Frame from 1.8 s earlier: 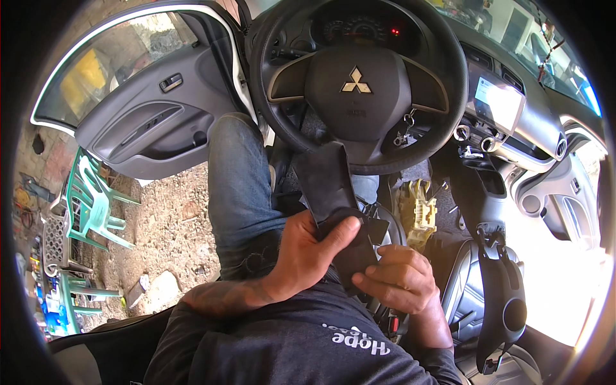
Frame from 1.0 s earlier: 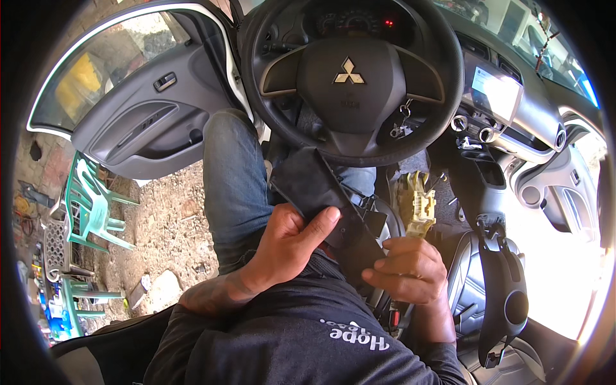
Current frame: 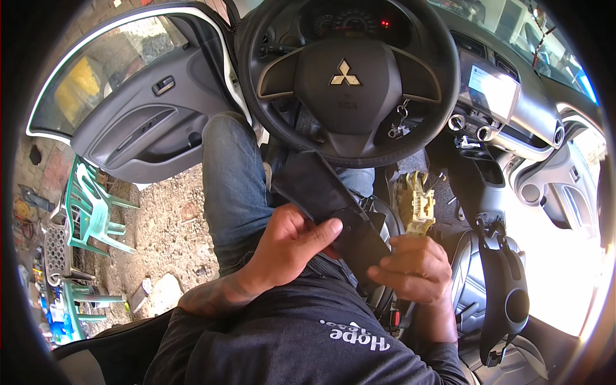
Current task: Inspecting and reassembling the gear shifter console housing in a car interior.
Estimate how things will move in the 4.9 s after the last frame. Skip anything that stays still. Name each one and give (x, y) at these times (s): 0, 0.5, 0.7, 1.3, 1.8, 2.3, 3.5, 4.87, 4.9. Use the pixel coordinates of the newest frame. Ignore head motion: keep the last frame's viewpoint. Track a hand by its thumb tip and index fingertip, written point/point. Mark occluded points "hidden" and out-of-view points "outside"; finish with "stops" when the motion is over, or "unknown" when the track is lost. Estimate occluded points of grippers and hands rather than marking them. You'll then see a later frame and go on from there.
black curved plastic shifter slider strip: (333, 214) (324, 217) (338, 209) (337, 216) (344, 216) (395, 221) (457, 217) (429, 193) (426, 192)
left hand: (341, 228)/(349, 221) (359, 246)/(358, 221) (359, 227)/(359, 219) (339, 220)/(350, 219) (344, 227)/(352, 221) (412, 221)/(424, 207) (418, 236)/(427, 222) (382, 217)/(396, 200) (378, 215)/(393, 197)
right hand: (378, 277)/(375, 272) (373, 279)/(366, 272) (378, 276)/(373, 268) (385, 278)/(376, 270) (379, 286)/(375, 275) (429, 251)/(415, 239) (451, 244)/(449, 237) (426, 203)/(433, 199) (424, 204)/(435, 198)

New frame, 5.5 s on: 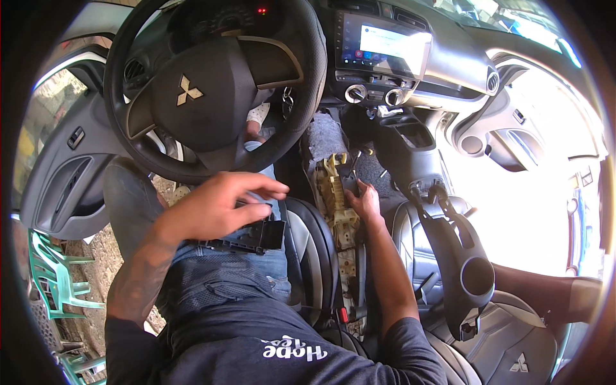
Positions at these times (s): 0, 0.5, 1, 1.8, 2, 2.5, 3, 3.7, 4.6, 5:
black curved plastic shifter slider strip: (348, 177) (332, 176) (346, 189) (346, 189) (350, 191) (345, 200) (347, 199) (351, 188) (349, 189) (346, 198)
thin metal gear lever rod: (355, 159) hidden hidden hidden hidden (358, 180) (357, 176) hidden hidden hidden
left hand: (267, 208)/(284, 188) (312, 158)/(306, 155) (342, 172)/(335, 171) (337, 173)/(332, 173) (340, 176)/(336, 176) (343, 184)/(339, 179) (340, 180)/(333, 179) (343, 170)/(337, 170) (342, 178)/(341, 170) (342, 184)/(336, 170)
right hand: (347, 191)/(361, 181) (336, 133)/(330, 132) (361, 148)/(355, 163) (366, 152)/(363, 169) (369, 156)/(364, 172) (359, 181)/(356, 196) (360, 175)/(356, 193) (362, 142)/(359, 157) (366, 145)/(362, 163) (372, 163)/(362, 182)

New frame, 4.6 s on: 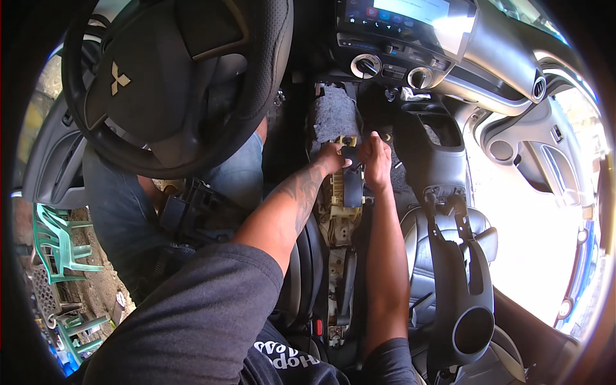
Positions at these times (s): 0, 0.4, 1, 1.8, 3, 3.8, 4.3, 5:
thin metal gear lever rod: hidden hidden (355, 177) (370, 173) hidden (356, 160) (361, 167) (354, 160)
left hand: (347, 163)/(347, 153) (348, 170)/(344, 152) (348, 163)/(348, 158) (354, 155)/(350, 157) (351, 151)/(340, 155) (349, 157)/(349, 153) stops
right hand: (377, 131)/(369, 152) (381, 154)/(366, 174) (375, 149)/(372, 171) (345, 199)/(369, 185) (382, 123)/(369, 146) (370, 133)/(357, 149) (350, 193)/(360, 192) (367, 126)/(351, 140)

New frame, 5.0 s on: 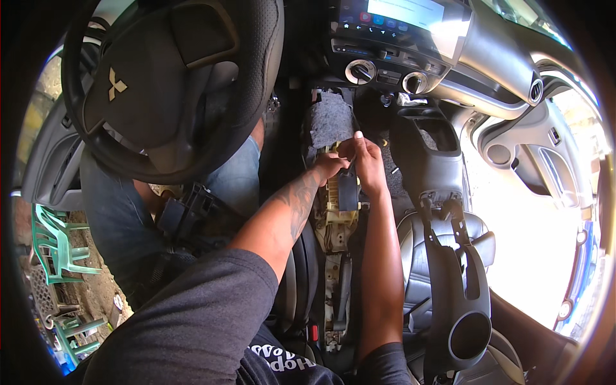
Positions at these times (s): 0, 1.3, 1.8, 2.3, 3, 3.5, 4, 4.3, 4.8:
black curved plastic shifter slider strip: (348, 185) (353, 179) (367, 151) (326, 216) hidden hidden hidden hidden hidden
silver shifter gate panel with black underside: (197, 212) (197, 212) (197, 212) (211, 226) (209, 247) (335, 220) (366, 159) (366, 152) (370, 153)
left hand: (349, 162)/(349, 158) (336, 173)/(334, 172) (108, 238)/(122, 215) (177, 249)/(176, 187) (178, 246)/(194, 197) (280, 195)/(285, 173) (352, 135)/(348, 120) (351, 131)/(345, 115) (355, 132)/(355, 130)
right hand: (362, 132)/(347, 146) (364, 163)/(376, 159) (365, 164)/(386, 157) (332, 229)/(348, 214) (272, 313)/(298, 255) (369, 268)/(350, 242) (382, 189)/(377, 181) (381, 175)/(374, 172) (387, 170)/(374, 173)

